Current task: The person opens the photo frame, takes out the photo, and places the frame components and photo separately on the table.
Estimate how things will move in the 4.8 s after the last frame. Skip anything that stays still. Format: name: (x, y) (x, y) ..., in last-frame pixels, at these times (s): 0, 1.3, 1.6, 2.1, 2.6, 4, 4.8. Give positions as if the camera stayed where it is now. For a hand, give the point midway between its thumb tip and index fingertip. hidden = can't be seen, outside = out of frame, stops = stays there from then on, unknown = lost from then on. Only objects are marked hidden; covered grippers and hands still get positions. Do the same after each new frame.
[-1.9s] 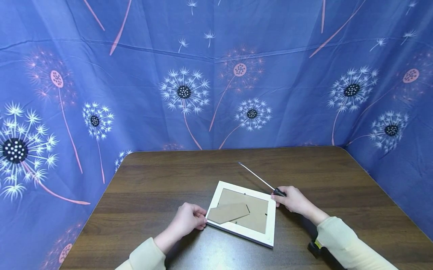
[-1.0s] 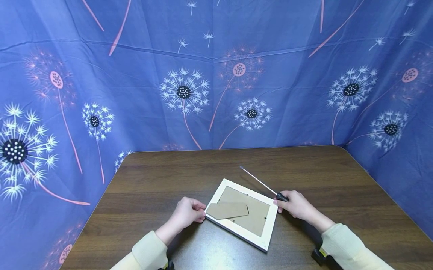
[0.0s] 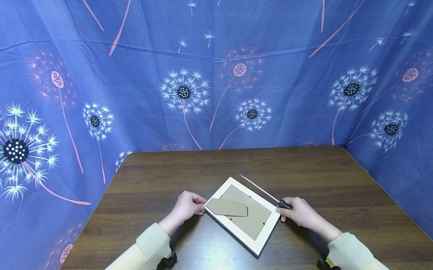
black-handled screwdriver: (269, 194) (267, 204) (265, 206) (263, 208) (260, 211) (254, 223) (253, 223)
left hand: (209, 208) (210, 199) (210, 197) (211, 194) (212, 191) (218, 187) (218, 185)
right hand: (284, 213) (283, 222) (283, 224) (281, 227) (279, 231) (275, 242) (276, 241)

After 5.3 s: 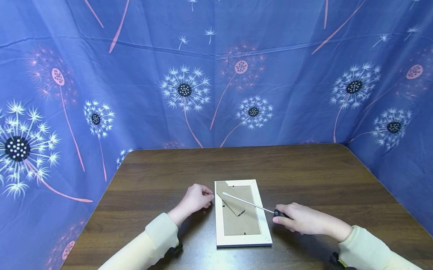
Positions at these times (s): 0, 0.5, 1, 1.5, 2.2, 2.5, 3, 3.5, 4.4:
black-handled screwdriver: (258, 207) (260, 195) (258, 195) (255, 197) (255, 196) (256, 196) (255, 195) stops
left hand: (216, 198) (219, 209) (221, 214) (224, 212) (225, 215) stops
right hand: (283, 223) (290, 205) (288, 195) (284, 194) stops

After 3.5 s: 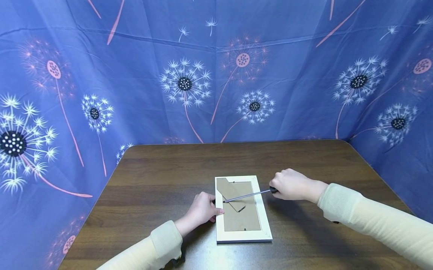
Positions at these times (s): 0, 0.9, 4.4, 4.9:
black-handled screwdriver: (256, 194) (252, 193) hidden (234, 187)

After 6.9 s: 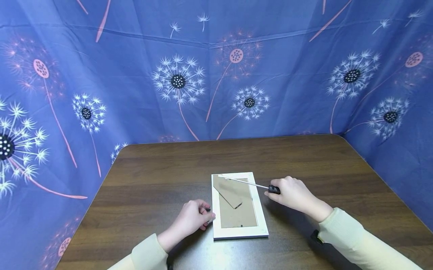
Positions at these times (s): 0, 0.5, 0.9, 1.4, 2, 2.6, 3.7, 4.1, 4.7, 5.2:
black-handled screwdriver: (253, 184) (248, 164) (244, 158) (241, 161) (241, 161) (243, 161) (248, 164) (250, 165) (252, 167) (256, 169)
left hand: (216, 215) (218, 226) (219, 229) (220, 232) (220, 233) (221, 235) (215, 229) (214, 229) (212, 226) (210, 223)
right hand: (276, 196) (269, 179) (260, 174) (256, 175) (256, 176) (257, 177) (263, 180) (264, 182) (268, 184) (271, 187)

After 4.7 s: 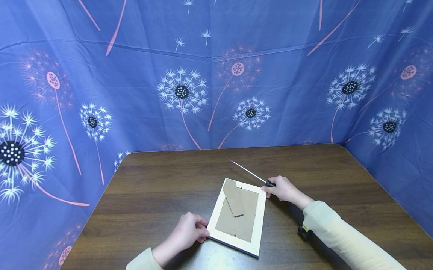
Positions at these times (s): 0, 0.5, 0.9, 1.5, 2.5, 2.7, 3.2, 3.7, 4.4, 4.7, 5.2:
black-handled screwdriver: (254, 175) (257, 177) (258, 179) (260, 181) (265, 186) (265, 186) (267, 190) (268, 194) (268, 198) (266, 200) (266, 203)
left hand: (214, 234) (212, 231) (211, 229) (210, 226) (209, 220) (209, 219) (208, 215) (208, 210) (208, 207) (208, 205) (209, 202)
right hand: (270, 192) (272, 195) (274, 197) (276, 199) (280, 205) (281, 206) (283, 209) (283, 213) (283, 217) (284, 219) (285, 223)

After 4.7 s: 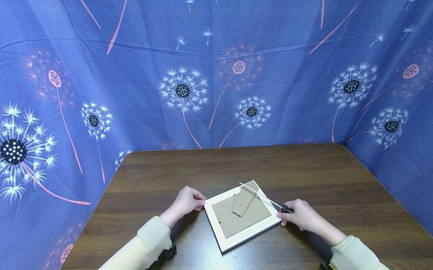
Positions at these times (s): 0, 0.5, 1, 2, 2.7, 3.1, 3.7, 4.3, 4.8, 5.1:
black-handled screwdriver: (267, 199) (267, 202) (267, 206) (264, 211) (264, 212) (264, 212) (260, 209) (254, 209) (251, 205) (250, 203)
left hand: (209, 204) (210, 201) (211, 199) (214, 193) (215, 192) (213, 192) (213, 208) (215, 215) stops
right hand: (284, 218) (285, 222) (286, 225) (285, 230) (284, 232) (285, 229) (284, 220) (280, 214) (280, 208) (276, 202)

